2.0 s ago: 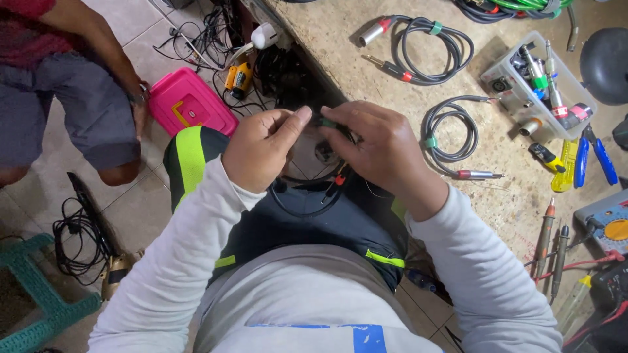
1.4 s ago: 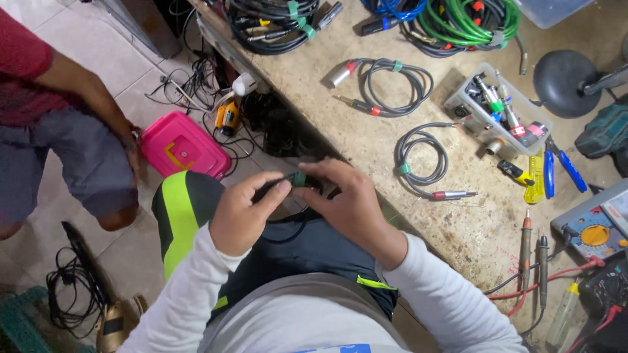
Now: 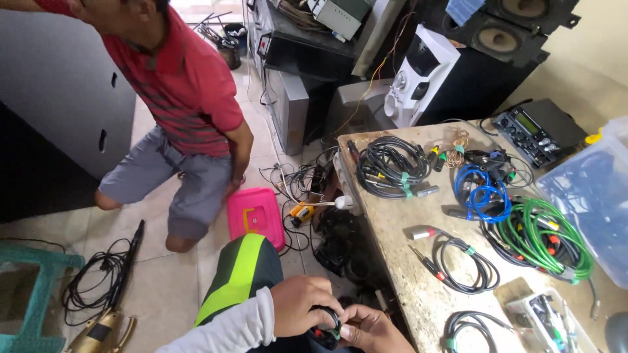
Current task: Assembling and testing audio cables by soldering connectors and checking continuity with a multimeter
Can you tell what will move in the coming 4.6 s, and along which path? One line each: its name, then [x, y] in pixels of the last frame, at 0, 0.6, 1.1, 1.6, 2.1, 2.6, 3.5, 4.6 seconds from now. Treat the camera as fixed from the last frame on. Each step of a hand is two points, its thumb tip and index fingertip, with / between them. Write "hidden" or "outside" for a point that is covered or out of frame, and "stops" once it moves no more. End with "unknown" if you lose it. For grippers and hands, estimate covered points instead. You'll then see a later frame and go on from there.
coiled black audio cable with black XLR connector and green tie: [327, 329] [340, 312] [345, 317] [340, 308] [358, 306] [350, 320] [354, 306] [363, 323]
left hand: [335, 320]/[344, 315] [347, 282]/[346, 285] [349, 274]/[348, 283] [352, 292]/[355, 287] [373, 293]/[371, 289] [355, 288]/[352, 288] [360, 288]/[362, 280] [368, 299]/[374, 298]
right hand: [342, 327]/[341, 323] [351, 312]/[352, 313] [336, 324]/[333, 318] [349, 321]/[355, 321] [356, 316]/[375, 276] [367, 300]/[369, 286] [369, 294]/[372, 287] [380, 305]/[376, 310]

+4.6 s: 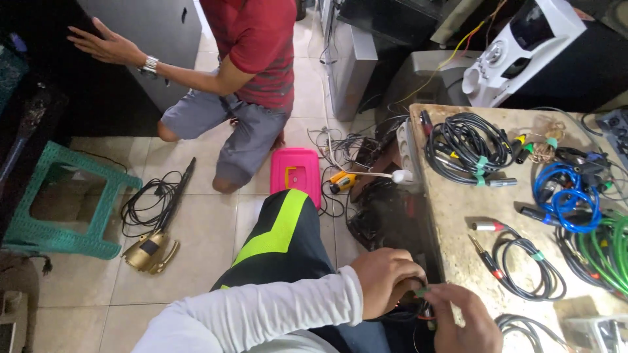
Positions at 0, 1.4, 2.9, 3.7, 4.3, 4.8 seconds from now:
coiled black audio cable with black XLR connector and green tie: [407, 302] [428, 315] [493, 302] outside outside outside
small coiled black cable with silver jack plug and bare end: [520, 335] [520, 335] [517, 315] [555, 253] stops
left hand: [419, 281]/[423, 281] [430, 307]/[433, 302] [469, 281]/[469, 261] [577, 292]/[565, 280] [519, 308]/[512, 296] outside
right hand: [430, 289]/[424, 293] [452, 308]/[426, 290] [505, 347]/[515, 331] [550, 278]/[565, 270] outside outside

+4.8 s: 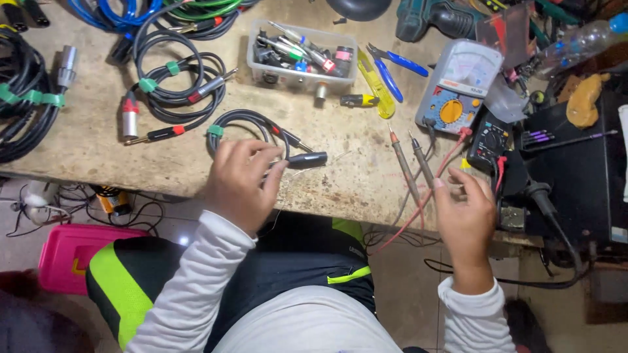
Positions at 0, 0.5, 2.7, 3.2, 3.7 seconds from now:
coiled black audio cable with black XLR connector and green tie: [247, 135] [240, 140] [230, 154] stops
pair of red and black multimeter probes: [412, 161] [405, 166] [304, 130] [324, 102] [313, 102]
left hand: [280, 159]/[278, 150] [297, 166]/[292, 151] outside unknown
right hand: [433, 184]/[447, 172] [400, 188]/[417, 182] [316, 166]/[325, 155] [328, 137]/[337, 132] [291, 231]/[297, 233]

